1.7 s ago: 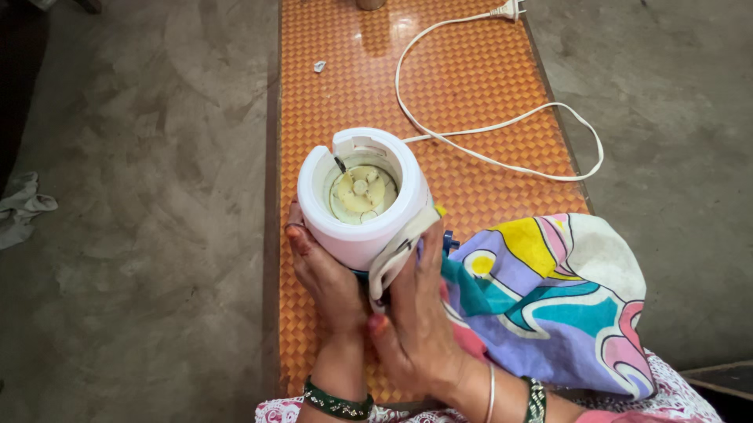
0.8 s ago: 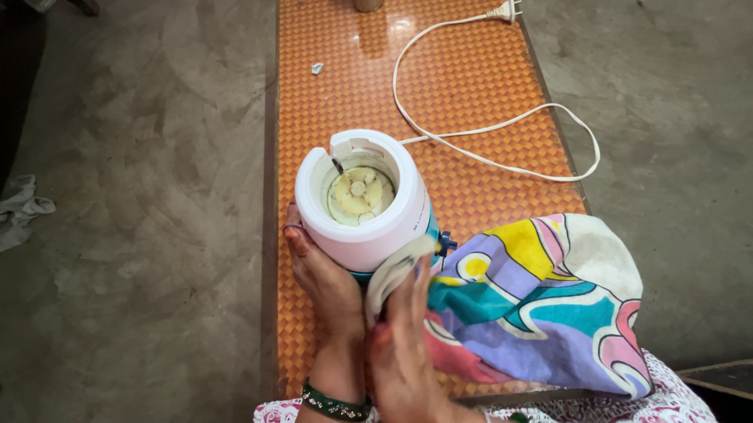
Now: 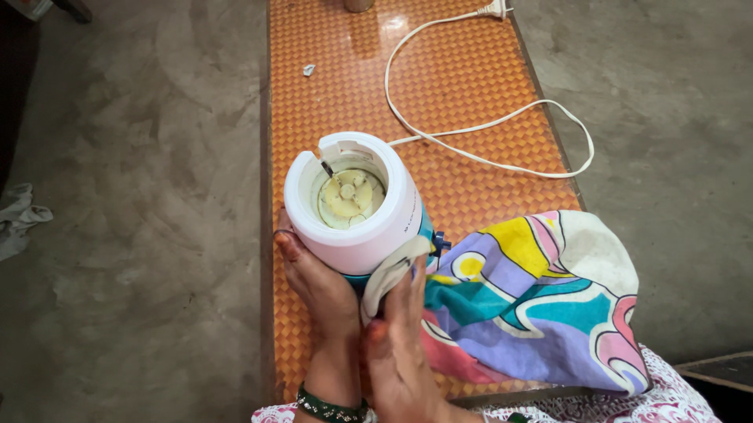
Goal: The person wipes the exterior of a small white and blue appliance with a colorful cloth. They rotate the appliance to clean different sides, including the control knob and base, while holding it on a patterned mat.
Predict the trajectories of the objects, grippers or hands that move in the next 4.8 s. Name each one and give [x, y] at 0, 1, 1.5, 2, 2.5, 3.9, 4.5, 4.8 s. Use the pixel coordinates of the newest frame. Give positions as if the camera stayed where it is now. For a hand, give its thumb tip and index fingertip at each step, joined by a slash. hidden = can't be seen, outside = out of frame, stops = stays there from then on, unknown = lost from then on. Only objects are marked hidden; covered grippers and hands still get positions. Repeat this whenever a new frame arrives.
right hand: [374, 330]/[404, 259] [414, 265]/[431, 212] [387, 301]/[419, 235] [437, 223]/[417, 191] [353, 338]/[392, 257] [448, 200]/[407, 198] [377, 281]/[409, 211] [426, 231]/[422, 175]

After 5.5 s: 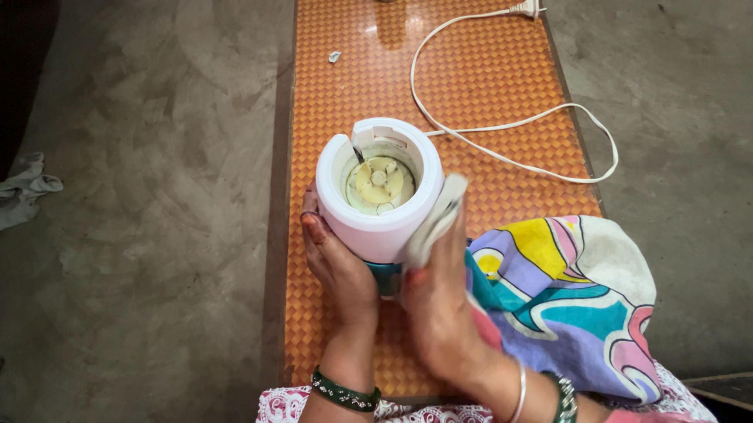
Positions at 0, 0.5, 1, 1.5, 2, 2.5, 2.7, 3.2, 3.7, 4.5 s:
white and blue mixer grinder base: [380, 206] [382, 207] [383, 208] [383, 204] [379, 208] [383, 206] [383, 207] [379, 209] [384, 221] [393, 209]
colorful patterned cloth: [555, 303] [551, 306] [556, 302] [548, 302] [564, 294] [546, 303] [557, 303] [557, 301] [530, 306] [560, 281]
left hand: [303, 217]/[321, 179] [303, 220]/[329, 179] [305, 220]/[320, 179] [304, 218]/[326, 178] [303, 220]/[318, 181] [306, 221]/[322, 181] [304, 220]/[332, 176] [300, 222]/[330, 180] [300, 220]/[325, 180] [433, 246]/[318, 188]
right hand: [419, 266]/[448, 190] [411, 300]/[445, 227] [446, 241]/[454, 188] [415, 304]/[443, 231] [474, 203]/[422, 197] [406, 312]/[431, 245] [449, 252]/[458, 200] [420, 271]/[444, 214] [539, 240]/[525, 228] [461, 195]/[430, 194]

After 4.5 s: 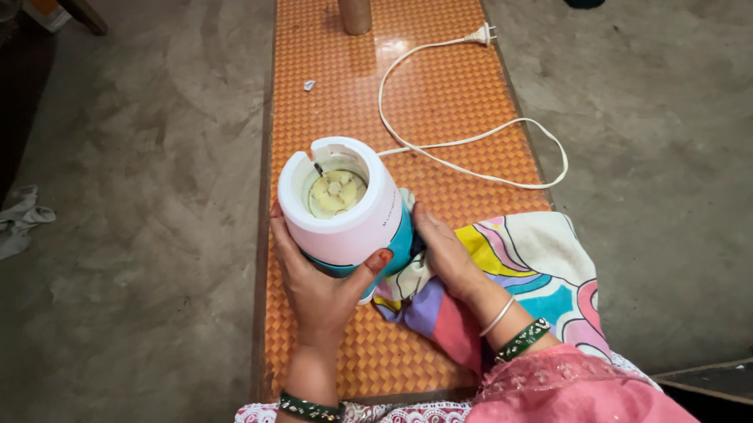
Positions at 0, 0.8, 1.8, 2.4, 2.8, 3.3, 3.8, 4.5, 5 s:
white and blue mixer grinder base: [347, 219] [343, 225] [324, 229] [320, 232] stops
colorful patterned cloth: [512, 282] [485, 324] [429, 328] [422, 332] [415, 334] stops
left hand: [386, 252]/[275, 201] [314, 228]/[290, 189] [295, 244]/[286, 191] [295, 244]/[286, 190] [287, 254]/[286, 193] [289, 255]/[286, 191] stops
right hand: [418, 205]/[392, 205] [437, 288]/[423, 248] [425, 278]/[385, 261] [416, 280]/[386, 264] [418, 285]/[391, 269] [418, 277]/[381, 259] [415, 276]/[383, 257] [416, 275]/[382, 258] [420, 294]/[394, 270]

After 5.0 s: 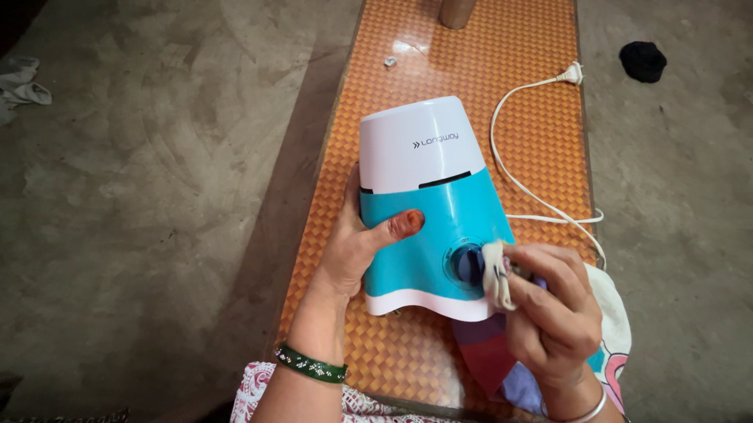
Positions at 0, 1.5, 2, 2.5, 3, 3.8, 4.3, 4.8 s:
white and blue mixer grinder base: [428, 210] [429, 216] [444, 216] [445, 215] [440, 214] [443, 215] stops
colorful patterned cloth: [501, 338] [640, 319] [627, 318] [619, 321] [575, 333] [569, 332] [587, 344] [601, 333]
left hand: [416, 219]/[392, 155] [407, 237]/[392, 183] [436, 235]/[406, 170] [436, 235]/[405, 169] [430, 233]/[403, 174] [428, 228]/[402, 173] [426, 231]/[390, 174] [429, 231]/[403, 174]
right hand: [510, 299]/[500, 267] [507, 301]/[519, 247] [506, 297]/[510, 251] [495, 282]/[502, 244] [545, 253]/[537, 243] [612, 241]/[639, 215] [588, 301]/[580, 300] [579, 283]/[586, 256]

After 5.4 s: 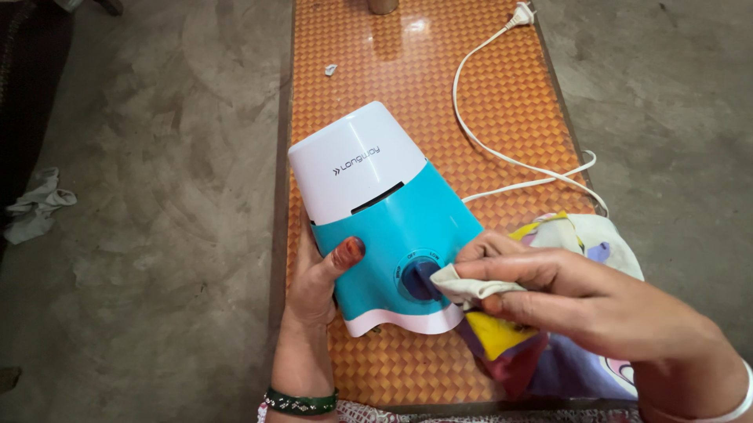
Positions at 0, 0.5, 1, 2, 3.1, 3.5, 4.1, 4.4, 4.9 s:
colorful patterned cloth: [535, 331] [528, 331] [527, 331] [530, 330] [528, 329] [528, 330] [506, 311] [484, 311] [442, 327]
left hand: [358, 244]/[338, 184] [356, 246]/[336, 185] [358, 245]/[333, 182] [360, 246]/[336, 185] [361, 247]/[335, 183] [355, 242]/[338, 181] [336, 211]/[346, 190] [338, 213]/[353, 189] [344, 207]/[342, 194]
right hand: [498, 303]/[452, 287] [495, 287]/[464, 268] [503, 294]/[472, 273] [508, 299]/[476, 277] [500, 300]/[460, 277] [499, 297]/[449, 264] [481, 230]/[466, 193] [494, 223]/[476, 192] [424, 233]/[448, 198]

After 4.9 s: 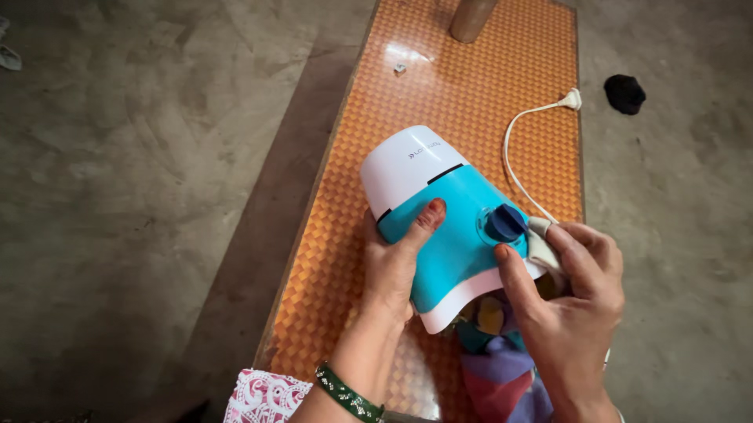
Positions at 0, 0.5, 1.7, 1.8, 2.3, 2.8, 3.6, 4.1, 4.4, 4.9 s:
white and blue mixer grinder base: [445, 226] [439, 226] [418, 203] [420, 202] stops
colorful patterned cloth: [502, 347] [517, 337] [503, 325] [501, 325] [510, 327] [509, 322] [515, 318] [511, 322] [505, 320] [512, 319]
left hand: [438, 206]/[409, 190] [389, 195]/[381, 183] [406, 194]/[343, 168] [412, 193]/[348, 170] [398, 190]/[346, 168] [411, 194]/[345, 169] [419, 197]/[352, 174] [416, 194]/[350, 170] stops
right hand: [505, 255]/[541, 230] [512, 263]/[529, 217] [541, 248]/[533, 203] [535, 252]/[524, 202] [548, 236]/[546, 203] [562, 243]/[550, 198] [561, 230]/[553, 198] [558, 237]/[549, 203] [547, 244]/[534, 204] [556, 226]/[550, 197]

